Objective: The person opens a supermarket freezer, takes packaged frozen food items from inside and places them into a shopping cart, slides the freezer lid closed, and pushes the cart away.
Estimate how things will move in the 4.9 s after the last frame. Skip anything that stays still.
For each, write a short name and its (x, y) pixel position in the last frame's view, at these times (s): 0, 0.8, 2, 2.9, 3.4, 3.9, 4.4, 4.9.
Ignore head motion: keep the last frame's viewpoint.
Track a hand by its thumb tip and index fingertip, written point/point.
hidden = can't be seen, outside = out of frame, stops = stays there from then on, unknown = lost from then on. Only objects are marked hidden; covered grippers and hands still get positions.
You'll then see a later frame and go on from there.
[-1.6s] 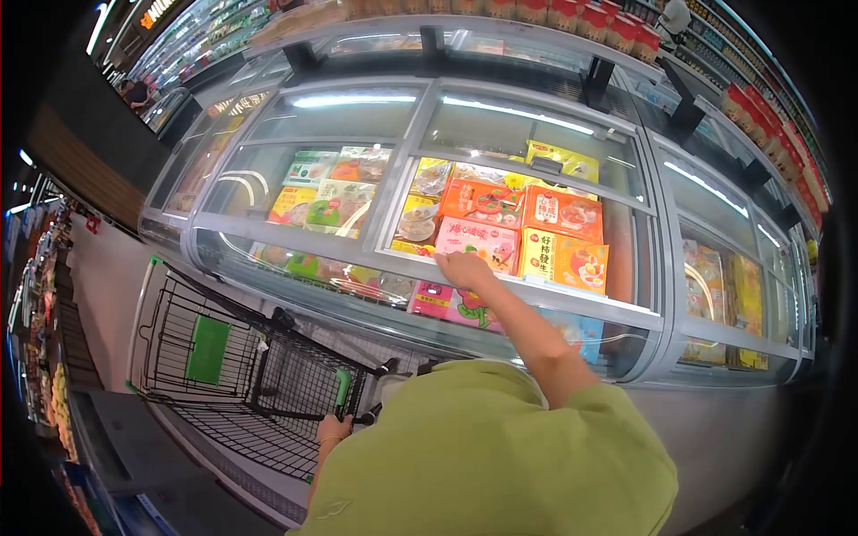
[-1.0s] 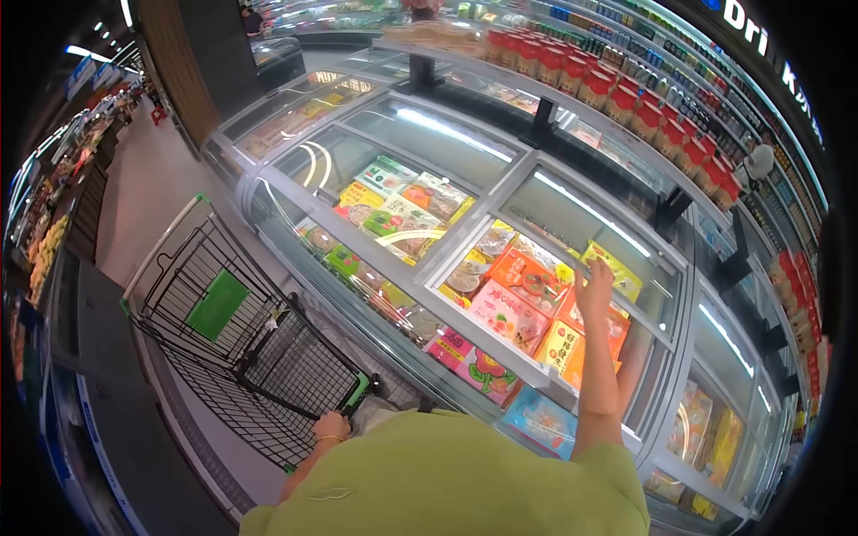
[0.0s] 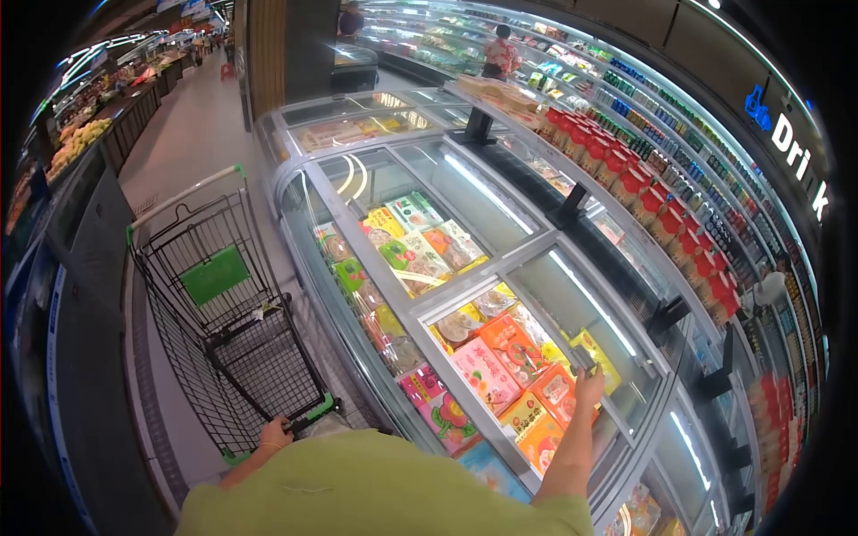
black wire shopping cart with green trim: (235, 322) (238, 318) (233, 329) (234, 320) (232, 321) (228, 317) (235, 306) (231, 305)
sliding glass freezer lid: (574, 328) (567, 335) (525, 383) (526, 372) stops
left hand: (292, 434)/(285, 420) (300, 434)/(292, 426) (300, 429)/(295, 423) (302, 427)/(296, 423) (303, 428)/(298, 423) (302, 424)/(298, 418) (301, 419)/(297, 414) (299, 416)/(295, 411)
right hand: (582, 370)/(601, 365) (574, 357)/(585, 355) (488, 400)/(498, 396) (460, 367)/(464, 365) (461, 367)/(465, 365) (463, 370)/(466, 369) (464, 372)/(469, 374) (467, 374)/(471, 377)

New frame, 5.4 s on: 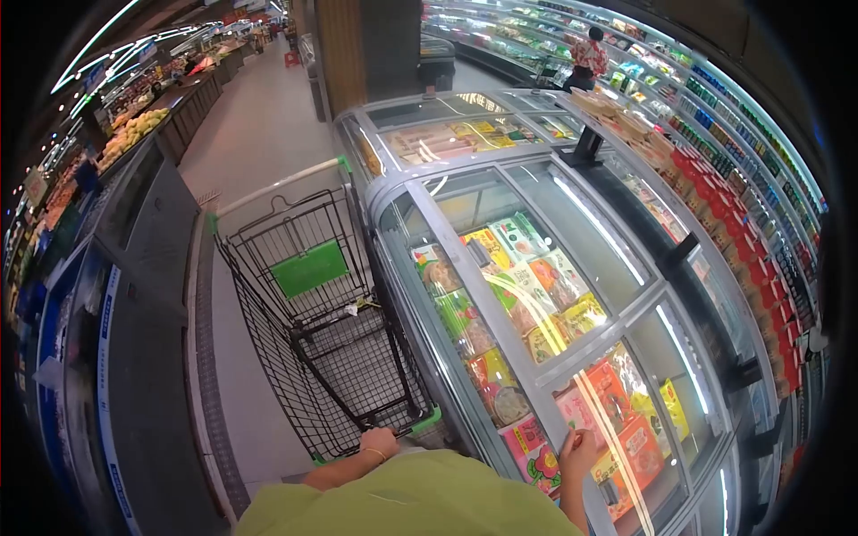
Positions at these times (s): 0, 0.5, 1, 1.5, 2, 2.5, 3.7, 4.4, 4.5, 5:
black wire shopping cart with green trim: (326, 319) (319, 321) (307, 321) (303, 314) (302, 294) (293, 255) (260, 176) (260, 152) (260, 149) (264, 134)
left hand: (398, 442)/(395, 435) (394, 442)/(390, 433) (347, 459)/(336, 442) (336, 460)/(328, 447) (337, 431)/(331, 423) (318, 375)/(316, 375) (268, 242)/(265, 229) (263, 191)/(243, 204) (262, 187)/(244, 200) (259, 173)/(245, 177)
right hand: (576, 432)/(579, 436) (541, 413)/(544, 420) (392, 438)/(382, 428) (390, 426)/(386, 426) (392, 391)/(385, 392) (373, 342)/(371, 337) (303, 219)/(310, 219) (286, 185)/(292, 186) (286, 181)/(292, 183) (281, 161)/(287, 162)

